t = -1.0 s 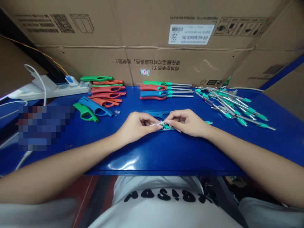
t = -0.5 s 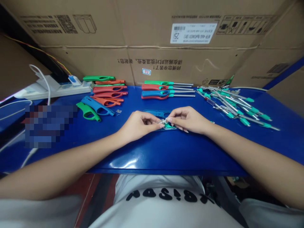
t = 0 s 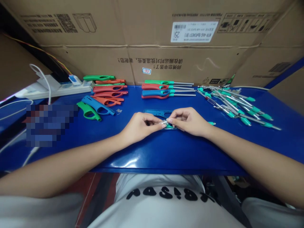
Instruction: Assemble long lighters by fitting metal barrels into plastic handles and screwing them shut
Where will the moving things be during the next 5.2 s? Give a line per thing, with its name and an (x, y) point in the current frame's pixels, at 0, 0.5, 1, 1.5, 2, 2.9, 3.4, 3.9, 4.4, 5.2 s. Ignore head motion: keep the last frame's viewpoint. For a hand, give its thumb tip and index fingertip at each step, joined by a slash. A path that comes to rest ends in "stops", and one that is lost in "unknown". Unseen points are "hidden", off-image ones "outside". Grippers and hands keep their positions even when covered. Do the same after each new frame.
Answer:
left hand: (166, 126)/(164, 125) (166, 126)/(163, 123) (167, 126)/(165, 125) (160, 128)/(160, 124) (160, 125)/(161, 123) (161, 128)/(160, 126) (161, 127)/(160, 126) (161, 127)/(160, 123) (162, 135)/(172, 128) (157, 130)/(170, 127)
right hand: (164, 124)/(170, 124) (165, 122)/(170, 122) (164, 123)/(170, 123) (170, 110)/(170, 113) (168, 118)/(168, 113) (166, 123)/(167, 115) (167, 119)/(167, 115) (180, 125)/(177, 125) (178, 124)/(175, 125) (178, 124)/(178, 127)

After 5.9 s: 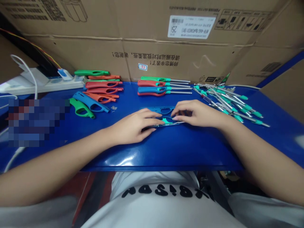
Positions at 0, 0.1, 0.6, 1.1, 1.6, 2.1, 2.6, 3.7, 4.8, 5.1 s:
blue long lighter body with metal barrel: (166, 123) (166, 123) (166, 123) (166, 123) (164, 124) (164, 124) (163, 119) (165, 110) (161, 106) (162, 115)
blue plastic handle cover half: (159, 110) (159, 110) (160, 110) (161, 114) (159, 118) (160, 121) (157, 117) (160, 109) (154, 106) (155, 116)
left hand: (155, 129)/(165, 124) (155, 124)/(163, 118) (147, 113)/(151, 110) (152, 108)/(154, 105) (153, 126)/(158, 115) (154, 128)/(158, 120) (153, 122)/(155, 118) (155, 115)/(155, 113) (151, 112)/(152, 107) (158, 115)/(154, 126)
right hand: (175, 119)/(172, 118) (178, 114)/(174, 113) (175, 114)/(171, 108) (171, 120)/(166, 109) (168, 125)/(165, 116) (167, 127)/(165, 119) (167, 123)/(167, 119) (172, 113)/(168, 110) (188, 101)/(187, 99) (176, 110)/(177, 109)

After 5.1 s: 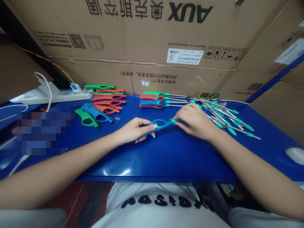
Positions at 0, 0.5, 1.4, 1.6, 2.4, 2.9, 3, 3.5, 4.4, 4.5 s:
blue long lighter body with metal barrel: (162, 126) (163, 125) (163, 126) (163, 128) (168, 131) (171, 130) (172, 131) (163, 133) (171, 132) (172, 131)
blue plastic handle cover half: (157, 127) (157, 125) (156, 126) (156, 128) (160, 131) (165, 130) (166, 131) stops
screwdriver with dark red handle: hidden hidden hidden hidden hidden (206, 105) (207, 95) (137, 114) (170, 104) (174, 102)
left hand: (159, 126)/(154, 136) (159, 129)/(155, 133) (158, 131)/(159, 128) (158, 132)/(158, 131) (157, 135)/(159, 127) (154, 133)/(159, 126) (154, 133)/(160, 126) (156, 138)/(164, 132) (159, 133)/(161, 122) (158, 126)/(158, 115)
right hand: (175, 121)/(175, 121) (173, 126)/(171, 123) (171, 126)/(170, 125) (172, 128)/(169, 127) (180, 123)/(184, 119) (202, 104)/(206, 105) (201, 98)/(204, 98) (131, 117)/(131, 117) (172, 95)/(172, 101) (175, 95)/(175, 101)

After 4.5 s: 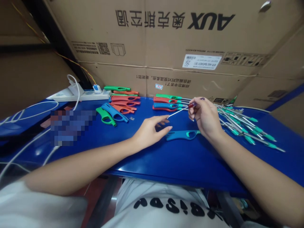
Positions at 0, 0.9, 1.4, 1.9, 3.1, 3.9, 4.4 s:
blue long lighter body with metal barrel: (186, 135) (186, 135) (186, 135) (186, 135) (184, 135) (178, 136) (178, 136)
blue plastic handle cover half: (181, 135) (181, 135) (181, 135) (181, 135) (180, 134) (175, 136) (174, 136)
screwdriver with dark red handle: (190, 106) (190, 107) (186, 113) (189, 112) (183, 114) (177, 118) (175, 120)
left hand: (172, 129)/(172, 118) (169, 124)/(168, 123) (169, 130)/(169, 130) (170, 131)/(171, 125) (174, 137)/(175, 133) (171, 143)/(173, 135) (172, 143)/(171, 136)
right hand: (192, 99)/(192, 105) (191, 96)/(191, 105) (183, 106)/(186, 112) (186, 103)/(189, 110) (180, 114)/(179, 100) (176, 120)/(171, 105) (176, 121)/(167, 107)

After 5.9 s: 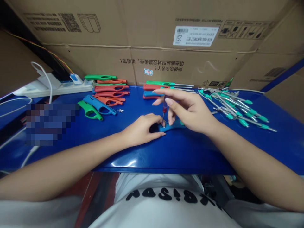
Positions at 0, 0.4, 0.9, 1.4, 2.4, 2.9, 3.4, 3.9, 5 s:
screwdriver with dark red handle: (165, 109) (164, 108) (165, 111) (167, 109) (166, 110) (167, 110) (165, 110) (167, 111) (162, 116)
right hand: (167, 101)/(155, 96) (165, 104)/(154, 95) (167, 102)/(156, 98) (163, 108)/(161, 104) (166, 105)/(157, 99) (167, 103)/(155, 101) (164, 107)/(155, 100) (166, 107)/(160, 105) (163, 115)/(151, 114)

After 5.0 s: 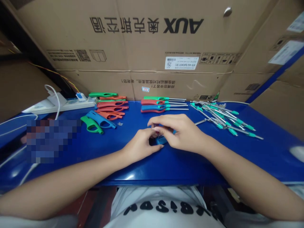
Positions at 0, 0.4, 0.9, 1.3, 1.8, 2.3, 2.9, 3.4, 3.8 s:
blue long lighter body with metal barrel: (166, 137) (163, 136) (162, 119) (160, 116) stops
blue plastic handle cover half: (162, 139) (160, 129) (157, 118) (154, 115) stops
screwdriver with dark red handle: (156, 129) (157, 126) (203, 100) (203, 102) (201, 103) (203, 103) (204, 102) (202, 112) (200, 109)
left hand: (161, 145)/(160, 139) (159, 143)/(162, 136) (147, 121)/(147, 116) (147, 118)/(146, 112) (147, 118)/(146, 113) (147, 118)/(146, 113) (146, 117)/(142, 113) (114, 108)/(114, 108) (118, 105)/(118, 105)
right hand: (158, 128)/(147, 127) (151, 127)/(153, 127) (195, 100)/(196, 101) (197, 102)/(197, 104) (194, 103)/(194, 104) (196, 102)/(195, 103) (198, 103)/(198, 104) (201, 118)/(200, 116) (197, 114)/(199, 112)

